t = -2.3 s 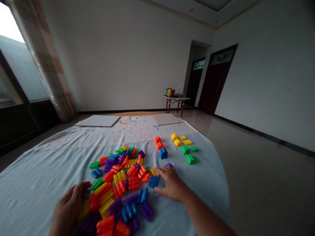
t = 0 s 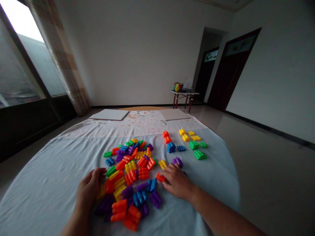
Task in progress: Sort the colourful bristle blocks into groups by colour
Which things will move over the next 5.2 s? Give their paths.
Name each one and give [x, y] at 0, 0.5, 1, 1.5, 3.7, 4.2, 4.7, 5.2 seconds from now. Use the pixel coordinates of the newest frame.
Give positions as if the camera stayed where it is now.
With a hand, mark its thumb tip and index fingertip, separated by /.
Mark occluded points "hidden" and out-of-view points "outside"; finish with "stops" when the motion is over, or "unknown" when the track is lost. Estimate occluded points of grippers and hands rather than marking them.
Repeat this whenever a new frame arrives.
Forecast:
small orange block: [160, 177] [160, 177] [160, 177] [162, 179] [179, 138] [173, 133] stops
right hand: [163, 182]/[159, 176] [164, 184]/[159, 176] [166, 184]/[160, 173] [169, 179]/[161, 173] [179, 141]/[178, 136] [173, 135]/[174, 134] [172, 136]/[173, 135] [152, 154]/[152, 153]

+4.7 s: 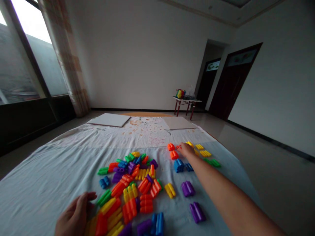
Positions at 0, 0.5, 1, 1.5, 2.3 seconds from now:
orange three-prong block: [130, 209] [130, 209] [130, 209] [130, 209] [142, 199]
right hand: [179, 149]/[179, 148] [159, 176]/[158, 174] [151, 168]/[152, 165] [141, 194]/[135, 190] [148, 201]/[142, 198]

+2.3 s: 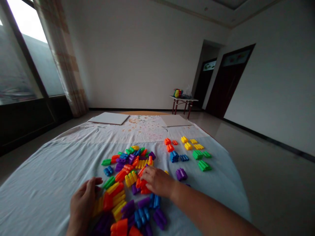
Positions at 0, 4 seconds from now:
orange three-prong block: [141, 182] [173, 150]
right hand: [146, 185]/[141, 182] [165, 148]/[169, 140]

